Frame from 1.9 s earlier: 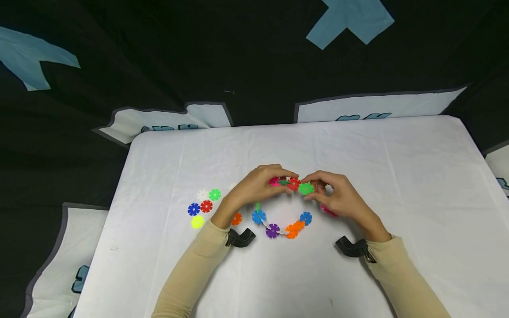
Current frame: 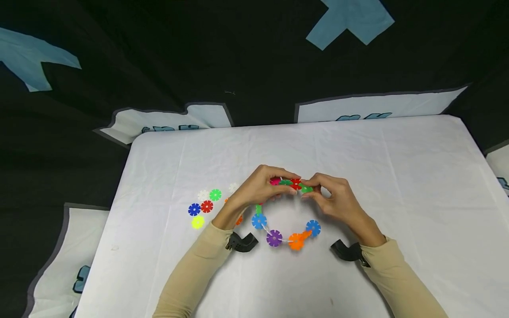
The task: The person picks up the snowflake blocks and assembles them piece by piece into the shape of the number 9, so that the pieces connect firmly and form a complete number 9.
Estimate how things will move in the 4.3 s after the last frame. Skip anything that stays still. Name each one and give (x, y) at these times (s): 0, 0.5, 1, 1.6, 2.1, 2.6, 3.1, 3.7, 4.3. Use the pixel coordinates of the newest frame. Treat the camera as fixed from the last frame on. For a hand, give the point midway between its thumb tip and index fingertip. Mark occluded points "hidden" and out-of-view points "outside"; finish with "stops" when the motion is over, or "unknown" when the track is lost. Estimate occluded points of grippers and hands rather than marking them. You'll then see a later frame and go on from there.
multicolored snowflake block chain: (282, 212) (280, 211) (274, 208) (273, 208) (281, 205) (278, 199) stops
light green snowflake block: (306, 189) (303, 188) (297, 185) (296, 187) (299, 180) (292, 172) stops
pink snowflake block: hidden hidden (328, 206) (329, 186) (327, 181) (310, 171) (307, 174) stops
magenta snowflake block: hidden hidden (336, 210) (334, 184) (333, 179) hidden hidden hidden hidden
left hand: (291, 187) (289, 186) (283, 183) (282, 184) (286, 179) (281, 173) stops
right hand: (295, 193) (294, 190) (324, 207) (322, 187) (318, 179) (301, 169) (298, 173) stops

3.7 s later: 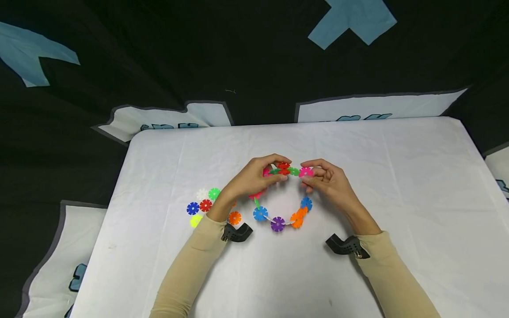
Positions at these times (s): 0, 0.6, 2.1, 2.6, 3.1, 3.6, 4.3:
light green snowflake block: (293, 171) (293, 171) (288, 176) (282, 179) stops
pink snowflake block: (306, 173) (305, 174) (297, 179) (293, 180) stops
magenta snowflake block: hidden hidden (329, 181) (331, 177) (326, 179) (310, 181) (304, 183)
left hand: (283, 170) (283, 169) (280, 176) (280, 180) (284, 180) stops
right hand: (297, 172) (295, 172) (320, 182) (320, 179) (316, 181) (301, 183) (292, 187)

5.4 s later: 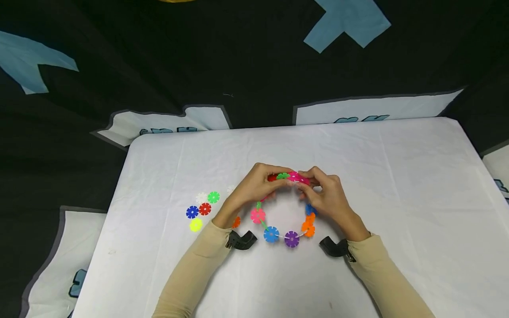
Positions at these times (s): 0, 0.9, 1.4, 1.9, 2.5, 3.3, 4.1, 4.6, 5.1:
multicolored snowflake block chain: (284, 208) (284, 197) (287, 194) (290, 195) stops
light green snowflake block: (282, 177) (271, 171) hidden hidden hidden hidden hidden hidden hidden
pink snowflake block: (295, 178) (279, 166) (280, 169) stops
magenta snowflake block: (305, 181) (290, 168) (291, 170) (292, 173) stops
left hand: (286, 179) (274, 166) (281, 172) (282, 173) stops
right hand: (293, 184) (301, 196) (301, 174) (298, 173) (296, 174) stops

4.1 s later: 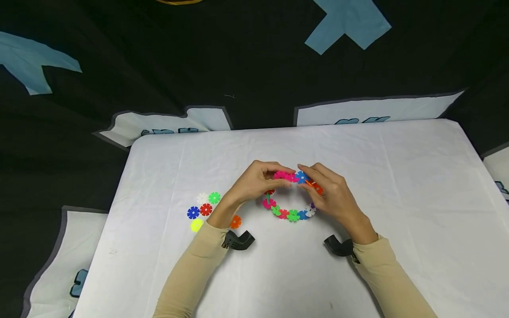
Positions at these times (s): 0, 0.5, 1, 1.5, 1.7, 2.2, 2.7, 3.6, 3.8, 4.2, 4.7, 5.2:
multicolored snowflake block chain: (292, 196) (294, 194) (294, 194) (294, 196) (292, 200) (292, 200) (293, 201) (298, 199) (300, 198) (302, 196) (305, 196) (309, 191)
light green snowflake block: hidden hidden hidden (278, 180) (276, 182) (273, 179) (274, 179) (280, 179) (282, 177) (284, 176) (286, 175) (292, 171)
pink snowflake block: (281, 175) (282, 174) (283, 173) (286, 173) (283, 176) (282, 173) (283, 173) (287, 172) (290, 170) (292, 169) (294, 168) (300, 164)
magenta snowflake block: (292, 178) (293, 176) (294, 175) (296, 175) (293, 176) (293, 175) (294, 175) (299, 173) (302, 171) (304, 170) (307, 168) (312, 165)
dark blue snowflake block: (192, 213) (192, 213) (192, 213) (192, 213) (193, 213) (193, 213) (197, 204) (204, 188) (209, 190) (234, 180) (266, 165) (265, 166)
red snowflake block: (206, 209) (206, 209) (206, 209) (206, 209) (206, 209) (206, 209) (218, 196) (238, 173) (235, 173) (241, 171) (272, 158) (275, 157)
light green snowflake block: (214, 198) (214, 198) (214, 198) (214, 198) (214, 198) (214, 198) (228, 195) (254, 173) (253, 171) (253, 171) (282, 158) (287, 159)
yellow snowflake block: (196, 225) (196, 225) (196, 225) (196, 226) (195, 226) (194, 227) (215, 209) (247, 182) (245, 181) (248, 181) (279, 167) (277, 166)
orange snowflake block: (235, 222) (235, 222) (235, 222) (235, 222) (235, 222) (235, 222) (240, 214) (258, 193) (267, 190) stops
orange snowflake block: hidden hidden hidden (227, 207) (227, 207) (227, 207) (228, 208) (253, 188) (253, 189) (253, 189) (267, 184) (271, 181)
light blue snowflake block: hidden hidden hidden (220, 224) (220, 224) (220, 224) (221, 219) (220, 222) (222, 220) (223, 217) (224, 213) (226, 209)
white snowflake block: hidden hidden hidden hidden hidden (232, 192) (235, 192) (255, 183) (260, 179) stops
left hand: (286, 179) (283, 176) (285, 177) (268, 169) (254, 179) (203, 211) (227, 199) (251, 179) (225, 200) (241, 195) (270, 177) (228, 192)
right hand: (292, 178) (295, 177) (295, 176) (296, 176) (293, 178) (293, 179) (294, 179) (299, 176) (302, 174) (305, 173) (307, 172) (312, 169)

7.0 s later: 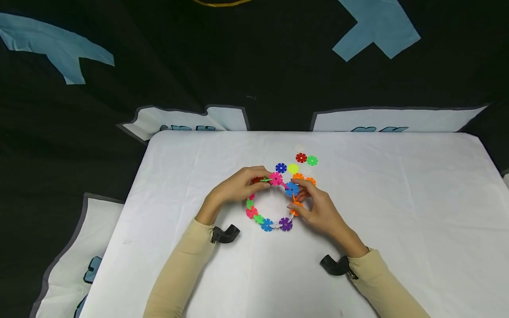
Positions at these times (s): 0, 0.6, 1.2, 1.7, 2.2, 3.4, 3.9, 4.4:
multicolored snowflake block chain: (274, 202) (271, 202) (258, 210) (258, 211) (263, 208) (265, 212) stops
light green snowflake block: (266, 180) (265, 179) (266, 187) (270, 189) (277, 189) (281, 193) stops
pink snowflake block: (276, 179) (274, 179) (274, 190) (277, 196) (284, 195) (287, 199) stops
magenta snowflake block: (284, 185) (282, 185) (278, 200) (279, 204) (285, 205) (287, 209) stops
orange snowflake block: (310, 181) (315, 182) (319, 183) hidden hidden (320, 184) stops
orange snowflake block: (298, 178) (296, 177) (306, 181) (309, 184) (305, 194) (301, 198) stops
left hand: (266, 185) (266, 180) (269, 190) (271, 195) (277, 195) (279, 199) stops
right hand: (283, 195) (287, 188) (304, 181) (302, 182) (300, 196) (291, 202) stops

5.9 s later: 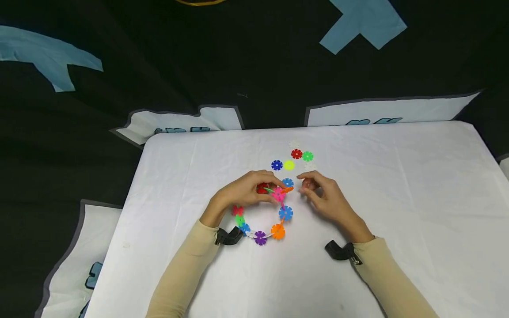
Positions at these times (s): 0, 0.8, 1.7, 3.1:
multicolored snowflake block chain: (262, 213) (243, 214) (251, 211) (256, 202)
light green snowflake block: (270, 190) (258, 194) hidden hidden
pink snowflake block: (278, 194) (264, 202) (274, 196) (278, 194)
magenta snowflake block: (282, 204) (264, 211) (272, 207) (276, 200)
dark blue snowflake block: (277, 165) (285, 164) (305, 172) (296, 191)
red snowflake block: (297, 154) (305, 153) hidden (315, 159)
light green snowflake block: (308, 156) (317, 155) hidden (329, 160)
yellow snowflake block: (289, 165) (294, 165) (316, 169) (316, 169)
orange snowflake block: (287, 190) (274, 201) (284, 199) (286, 189)
light blue snowflake block: (287, 183) (295, 179) (308, 180) (308, 180)
left hand: (275, 197) (262, 202) (275, 200) (279, 193)
right hand: (292, 186) (281, 176) (300, 170) (290, 192)

